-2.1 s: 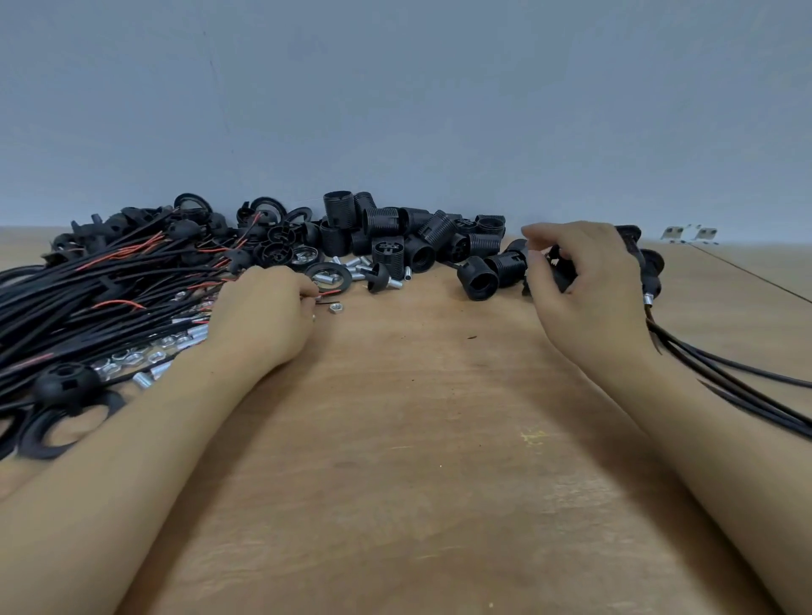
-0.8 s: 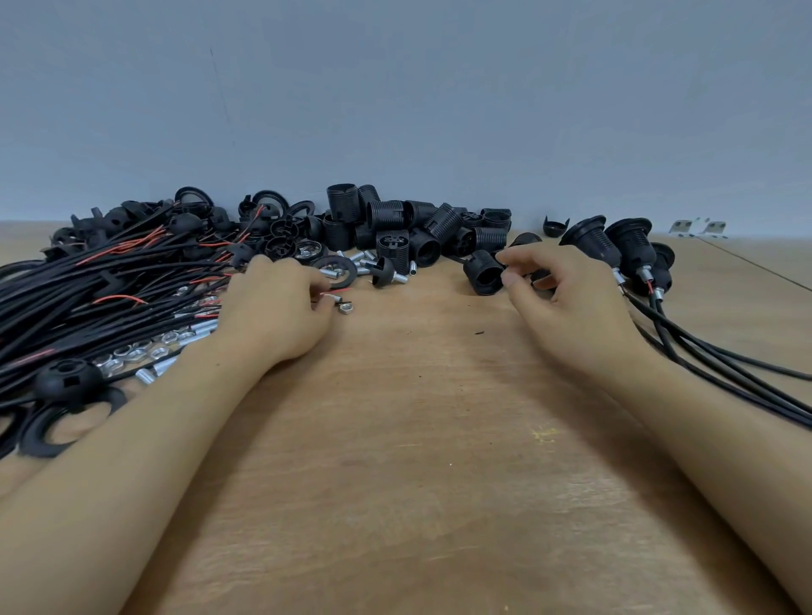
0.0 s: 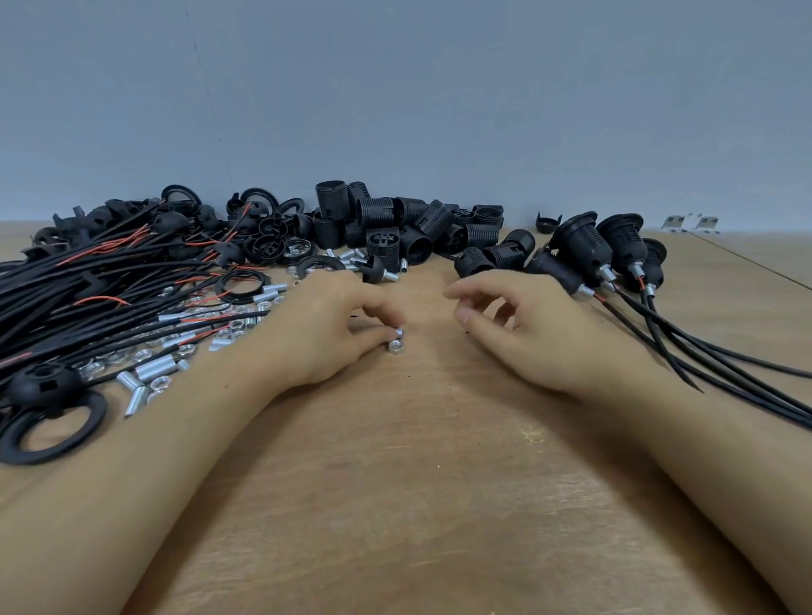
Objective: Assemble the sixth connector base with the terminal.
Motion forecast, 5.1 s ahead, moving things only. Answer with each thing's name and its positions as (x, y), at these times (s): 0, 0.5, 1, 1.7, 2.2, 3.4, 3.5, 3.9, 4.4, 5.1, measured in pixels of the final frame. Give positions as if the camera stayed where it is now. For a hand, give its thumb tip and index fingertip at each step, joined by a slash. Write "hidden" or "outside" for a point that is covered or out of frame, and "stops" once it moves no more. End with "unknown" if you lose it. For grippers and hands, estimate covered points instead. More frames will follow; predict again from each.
threaded metal tube: (398, 332) (421, 338) (485, 328) (467, 320) (431, 297) (440, 296) (441, 292) (444, 294) stops
metal hex nut: (396, 345) (391, 335) (387, 326) (425, 333) (420, 296) (438, 296) (442, 292) (446, 293) stops
left hand: (393, 330)/(407, 321) (399, 353)/(404, 353) (391, 341)/(398, 322) (422, 342)/(423, 329) (418, 299)/(420, 286) (392, 315)/(426, 256) (374, 292)/(409, 248) (358, 301)/(381, 290) (313, 283)/(313, 279) (265, 234)/(268, 223)
right hand: (462, 307)/(442, 292) (444, 326)/(417, 326) (462, 338)/(452, 327) (470, 305)/(464, 290) (443, 302)/(439, 296) (450, 292)/(445, 300) (452, 293)/(447, 299) stops

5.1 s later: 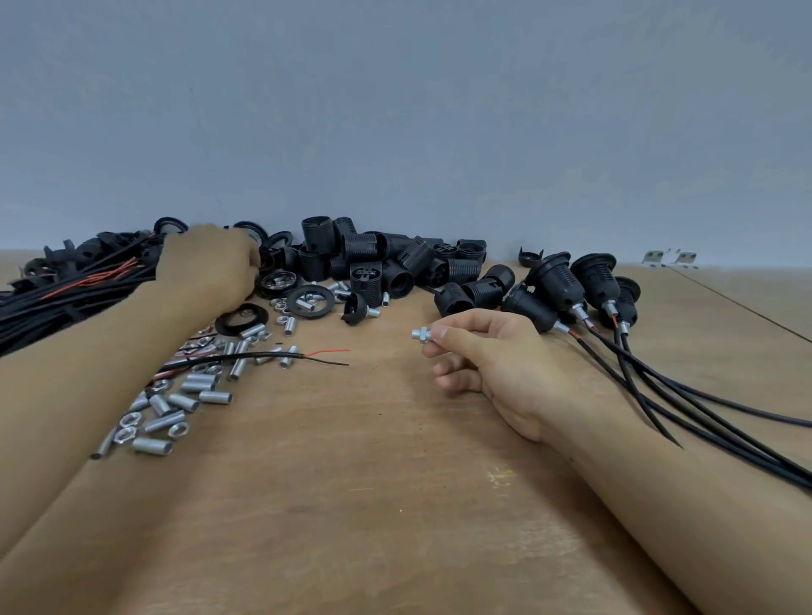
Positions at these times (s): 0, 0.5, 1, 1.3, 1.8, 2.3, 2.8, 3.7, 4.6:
threaded metal tube: (421, 334) (421, 335) (417, 335) (418, 326) (415, 321) (421, 331) (416, 342) (410, 336) (435, 345)
black domed socket cap: hidden hidden (350, 322) (368, 296) (388, 318) (396, 330) (387, 343) (393, 334) (406, 342)
left hand: (250, 268)/(254, 257) (234, 288)/(254, 270) (347, 328)/(348, 312) (378, 307)/(358, 298) (395, 348)/(395, 294) (401, 356)/(407, 306) (385, 322)/(406, 353) (397, 354)/(413, 316) (408, 363)/(423, 324)
right hand: (431, 331)/(426, 336) (430, 335)/(425, 338) (427, 341)/(422, 335) (426, 336)/(422, 324) (425, 327)/(424, 316) (430, 332)/(424, 319) (421, 343)/(412, 330) (419, 319)/(426, 361) (437, 301)/(453, 364)

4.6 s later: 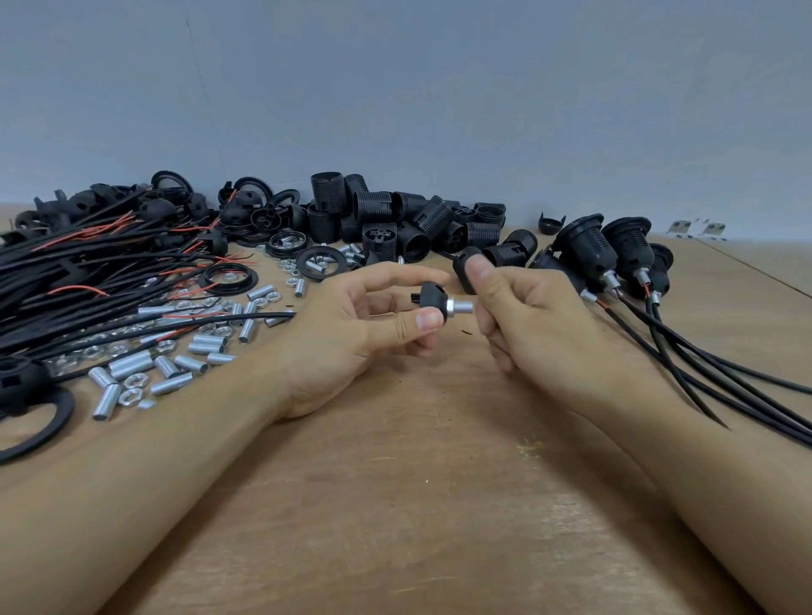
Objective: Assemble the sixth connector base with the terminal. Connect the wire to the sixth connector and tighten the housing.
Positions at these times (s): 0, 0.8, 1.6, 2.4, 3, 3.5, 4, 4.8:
threaded metal tube: (463, 307) (461, 287) (486, 280) (553, 243) hidden hidden hidden hidden
metal hex nut: (450, 307) (456, 287) (482, 280) (550, 241) hidden hidden hidden hidden
black domed socket cap: (431, 303) (439, 287) (466, 277) (537, 234) (490, 246) (484, 261) (483, 262) (478, 267)
black two-wire cable: (190, 325) (190, 325) (291, 208) (362, 211) (261, 210) (229, 206) (239, 208) (221, 201)
left hand: (435, 325)/(448, 286) (452, 317)/(454, 252) (273, 207)/(283, 203) (277, 169)/(283, 174) (338, 192)/(379, 220) (361, 211)/(385, 230) (371, 216)/(393, 237) (366, 218)/(383, 245)
right hand: (466, 260)/(480, 329) (454, 263)/(494, 324) (481, 258)/(494, 312) (551, 229)/(545, 257) (502, 254)/(491, 301) (495, 267)/(486, 312) (494, 265)/(489, 310) (492, 276)/(483, 314)

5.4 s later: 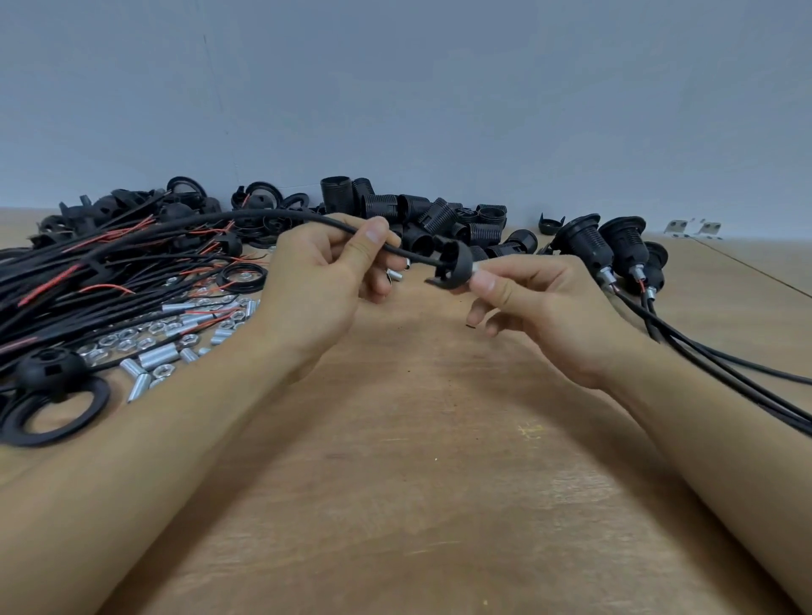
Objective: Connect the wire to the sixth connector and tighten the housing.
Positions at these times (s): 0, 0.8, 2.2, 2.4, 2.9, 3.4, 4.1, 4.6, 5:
threaded metal tube: (475, 270) (497, 272) hidden (527, 344) hidden hidden hidden hidden hidden
metal hex nut: hidden (494, 271) hidden (523, 341) hidden hidden hidden hidden hidden
black domed socket cap: (454, 265) (476, 263) (490, 352) (507, 324) (537, 325) (504, 362) (494, 367) (502, 372) (505, 372)
black two-wire cable: (298, 216) (386, 232) (704, 389) (493, 274) (544, 223) (491, 320) (468, 284) (471, 285) (503, 346)
black threaded socket body: (483, 262) (483, 262) (483, 262) (483, 262) (458, 227) (411, 299) (409, 302) (418, 306) (415, 303)
left hand: (376, 222)/(398, 248) (356, 191)/(369, 226) (442, 307)/(433, 288) (443, 258)/(436, 258) (463, 233)/(455, 210) (426, 252)/(425, 297) (427, 256)/(418, 301) (431, 254)/(427, 299) (425, 255)/(419, 296)
right hand: (475, 283)/(455, 281) (492, 282)/(482, 279) (446, 311)/(446, 309) (491, 270)/(481, 262) (535, 232)/(536, 240) (447, 279)/(444, 284) (445, 288)/(444, 309) (445, 284)/(465, 317) (447, 284)/(468, 320)

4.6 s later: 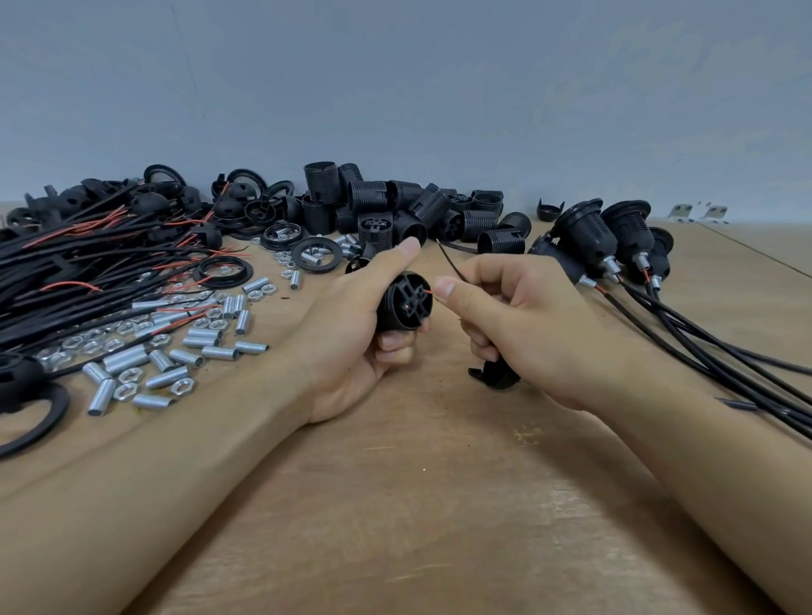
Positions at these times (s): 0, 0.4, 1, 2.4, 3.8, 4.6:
black domed socket cap: (496, 373) (500, 372) (483, 365) (473, 383) hidden hidden
black two-wire cable: (462, 278) (498, 344) (485, 306) (472, 309) (454, 306) (482, 315)
left hand: (418, 243)/(415, 293) (412, 245)/(407, 289) (410, 243)/(404, 293) (406, 241)/(418, 315) (407, 243)/(413, 312) (401, 244)/(412, 305)
right hand: (433, 277)/(456, 313) (436, 276)/(459, 315) (432, 286)/(443, 310) (423, 285)/(432, 297) (424, 303)/(427, 305) (424, 298)/(426, 297)

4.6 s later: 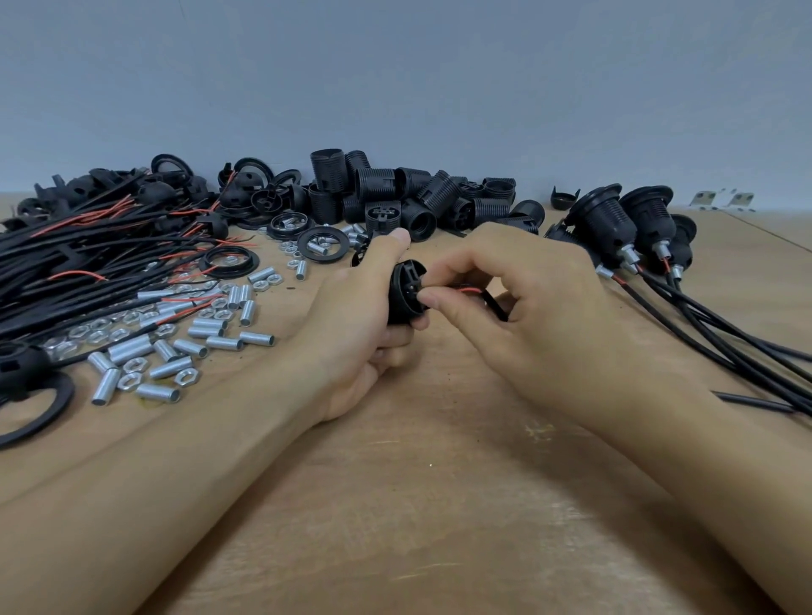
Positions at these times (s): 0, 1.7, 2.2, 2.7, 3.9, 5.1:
black domed socket cap: hidden (454, 288) (454, 296) (449, 304) (453, 308) (492, 266)
black two-wire cable: (492, 304) hidden hidden hidden (764, 392) (739, 381)
black threaded socket body: (406, 292) (417, 288) (421, 296) (422, 303) (413, 306) (444, 260)
black plastic shade ring: (322, 243) (322, 243) (322, 243) (322, 243) hidden (414, 259)
left hand: (408, 231)/(420, 294) (421, 217)/(421, 282) (386, 236)/(397, 278) (394, 220)/(416, 293) (295, 187)/(308, 186) (404, 231)/(434, 219)
right hand: (431, 286)/(434, 286) (434, 313)/(431, 257) (455, 296)/(429, 314) (431, 310)/(414, 305) (432, 317)/(424, 298) (469, 278)/(467, 250)

